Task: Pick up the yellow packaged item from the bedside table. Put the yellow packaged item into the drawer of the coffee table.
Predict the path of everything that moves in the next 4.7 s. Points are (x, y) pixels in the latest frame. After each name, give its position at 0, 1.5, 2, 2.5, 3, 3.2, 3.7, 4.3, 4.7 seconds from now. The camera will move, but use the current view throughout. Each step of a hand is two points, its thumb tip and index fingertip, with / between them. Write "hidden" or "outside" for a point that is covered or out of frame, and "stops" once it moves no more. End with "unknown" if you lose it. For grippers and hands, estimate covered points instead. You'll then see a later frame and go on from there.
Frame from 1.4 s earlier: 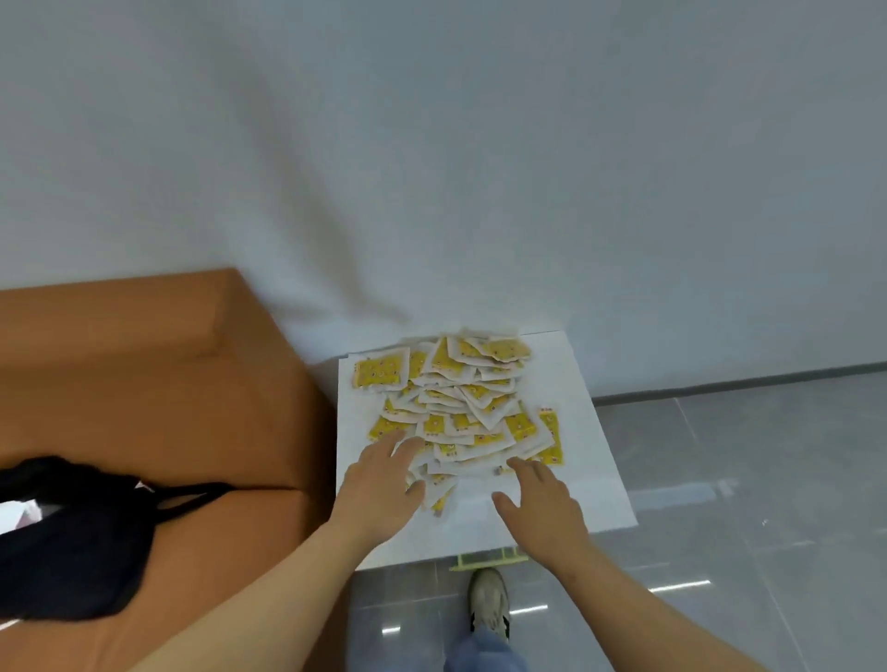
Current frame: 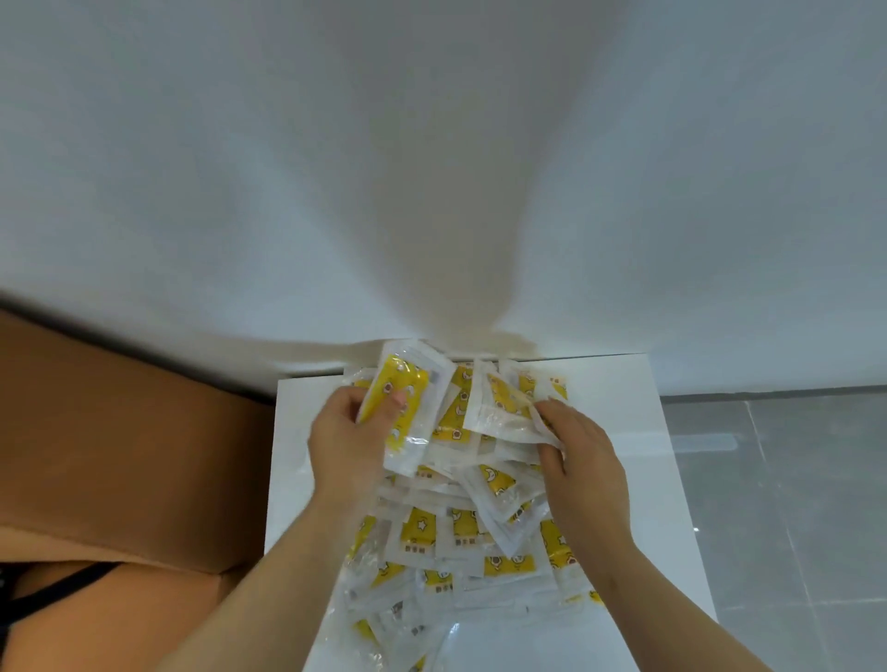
left hand: (400, 389)/(386, 403) outside unknown

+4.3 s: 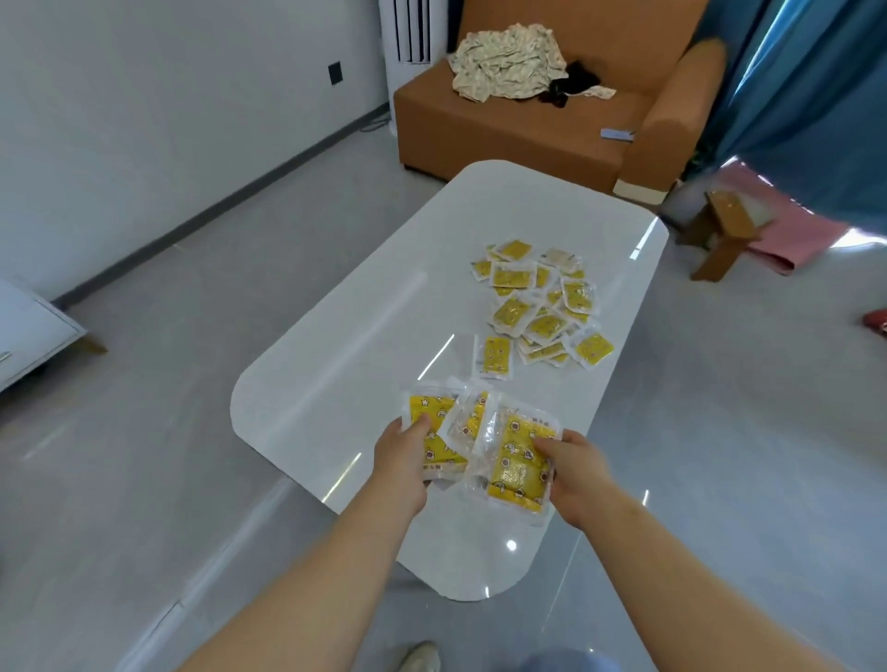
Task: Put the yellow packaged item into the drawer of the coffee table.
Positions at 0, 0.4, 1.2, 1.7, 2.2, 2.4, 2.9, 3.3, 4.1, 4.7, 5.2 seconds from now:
bunch of yellow packets: (481, 443) (607, 336) (653, 264) (673, 332) (644, 394) (642, 399) (657, 411) (685, 389) (652, 339) (641, 351) (644, 348)
white drawer with wood-grain bottom: hidden hidden hidden (648, 319) (609, 369) (603, 376) (615, 380) (644, 388) stops
left hand: (426, 419)/(430, 417) (568, 323)/(566, 323) (630, 251)/(630, 249) (672, 335)/(650, 339) (646, 398)/(625, 408) (644, 403)/(624, 413) (658, 417)/(639, 423) (684, 394)/(662, 395) (643, 342)/(621, 348) (636, 357)/(622, 362) (638, 359)/(627, 367)
right hand: (527, 447)/(530, 439) (638, 331)/(634, 328) (655, 251)/(657, 250) (658, 317)/(667, 316) (623, 375)/(597, 370) (616, 385)/(590, 380) (651, 403)/(625, 401) (684, 359)/(694, 364) (649, 330)/(644, 322) (642, 333)/(634, 336) (652, 322)/(653, 327)

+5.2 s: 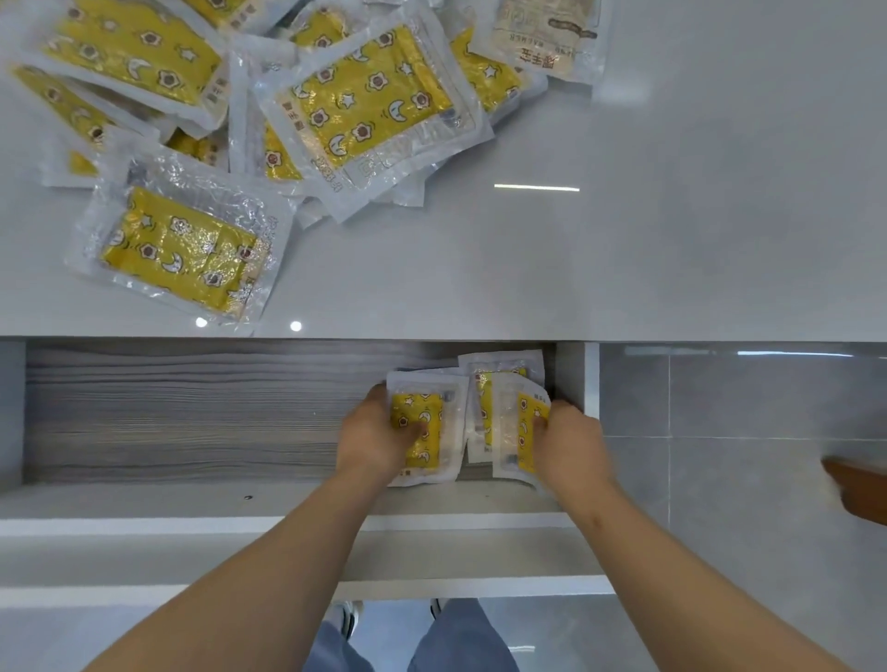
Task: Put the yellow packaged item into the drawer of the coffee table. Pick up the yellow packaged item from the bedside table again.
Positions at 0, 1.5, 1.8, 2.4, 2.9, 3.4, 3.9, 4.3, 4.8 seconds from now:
bunch of yellow packets: (468, 420) (473, 417) (474, 414) (437, 423) (447, 428) (416, 466) (416, 466) hidden hidden
left hand: (422, 414)/(397, 398) (408, 408)/(401, 401) (413, 414)/(373, 359) (374, 404)/(378, 345) (422, 412)/(420, 353) (340, 445)/(357, 372) unknown
right hand: (548, 414)/(546, 421) (563, 339)/(566, 373) (521, 350)/(515, 352) (471, 402)/(462, 354) (475, 419)/(471, 367) (436, 426)/(440, 381) unknown

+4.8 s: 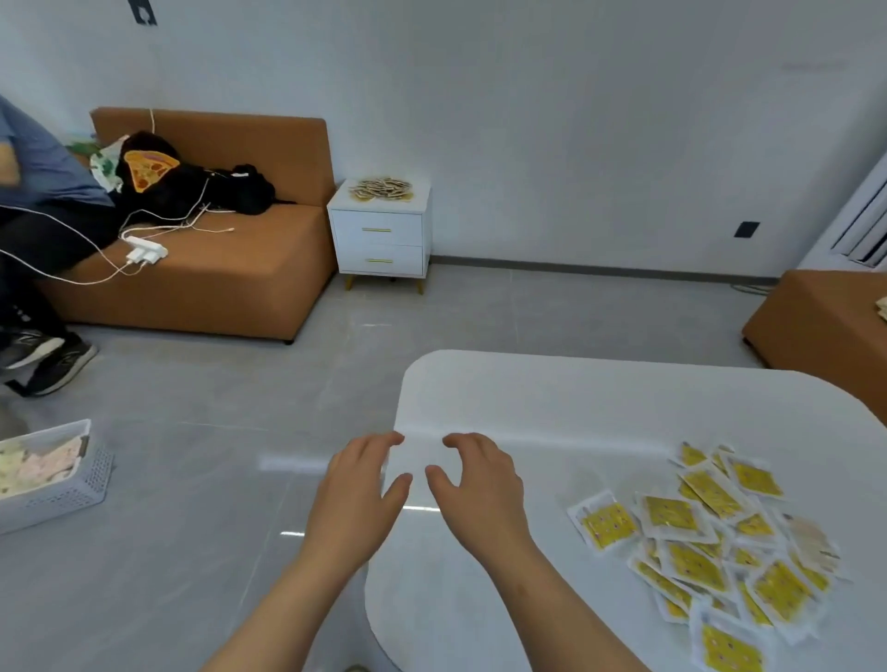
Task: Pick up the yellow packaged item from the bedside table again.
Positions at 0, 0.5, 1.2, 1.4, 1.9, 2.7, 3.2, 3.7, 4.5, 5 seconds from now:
small stack of yellow packets: hidden hidden hidden hidden (367, 180) (367, 180) (367, 180) (367, 180) (382, 185) (385, 187)
left hand: (410, 469)/(404, 427) (276, 304)/(280, 285) (273, 199)/(277, 192) (295, 177)/(300, 173) (321, 155)/(324, 153) (371, 169)/(372, 167) (377, 190)/(377, 178) (369, 173)/(372, 180) (385, 178)/(380, 176) (390, 180)/(393, 182)
right hand: (433, 460)/(442, 430) (282, 294)/(300, 285) (281, 199)/(293, 198) (309, 177)/(319, 178) (333, 157)/(340, 159) (383, 169)/(387, 170) (382, 182)/(390, 179) (387, 182)/(386, 180) (384, 175)/(398, 181) (395, 181)/(398, 179)

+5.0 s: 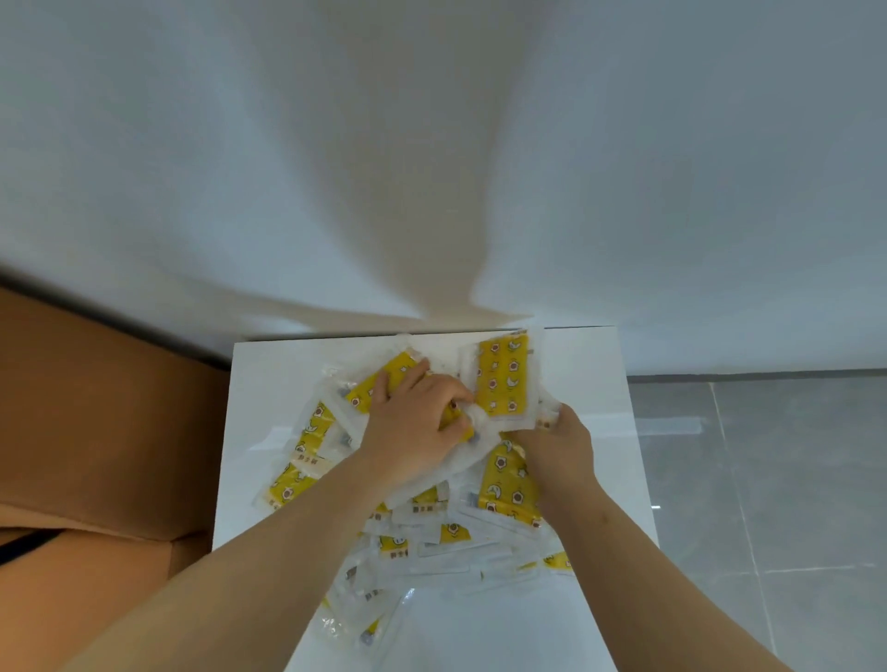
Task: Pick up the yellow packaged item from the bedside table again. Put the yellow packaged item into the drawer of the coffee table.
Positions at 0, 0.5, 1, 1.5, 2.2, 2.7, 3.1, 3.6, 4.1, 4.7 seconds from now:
small stack of yellow packets: (446, 430) (427, 432) (385, 481) (381, 668) hidden hidden hidden hidden hidden hidden
small stack of yellow packets: (510, 478) (523, 492) (517, 528) outside hidden hidden hidden hidden hidden hidden
left hand: (466, 405)/(473, 387) (455, 430)/(411, 367) (409, 431)/(397, 430) (381, 669)/(405, 630) unknown
right hand: (496, 417)/(510, 408) (518, 422)/(538, 422) (516, 455)/(533, 446) outside/(634, 636) unknown

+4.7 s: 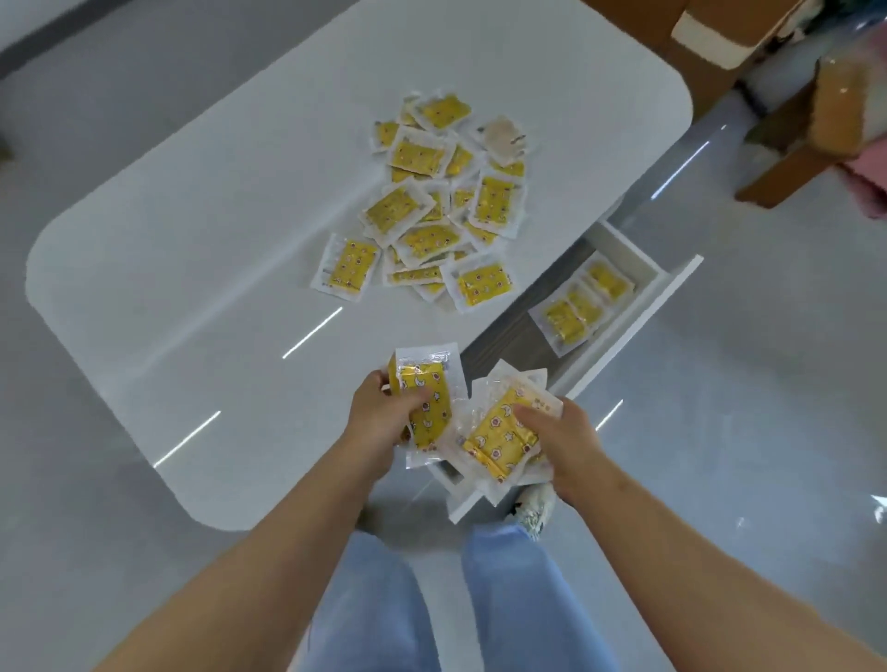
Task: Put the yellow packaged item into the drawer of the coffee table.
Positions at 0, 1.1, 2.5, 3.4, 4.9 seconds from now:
small stack of yellow packets: (427, 403) (510, 358) (525, 356) (513, 370) (528, 344)
small stack of yellow packets: (502, 432) (548, 330) (559, 319) (542, 338) (554, 320)
left hand: (436, 388)/(418, 372) (511, 353)/(491, 354) (523, 351)/(499, 347) (509, 365)/(480, 355) (523, 352)/(501, 336)
right hand: (513, 402)/(524, 396) (539, 318)/(539, 311) (555, 302)/(554, 303) (541, 324)/(535, 305) (554, 327)/(539, 306)

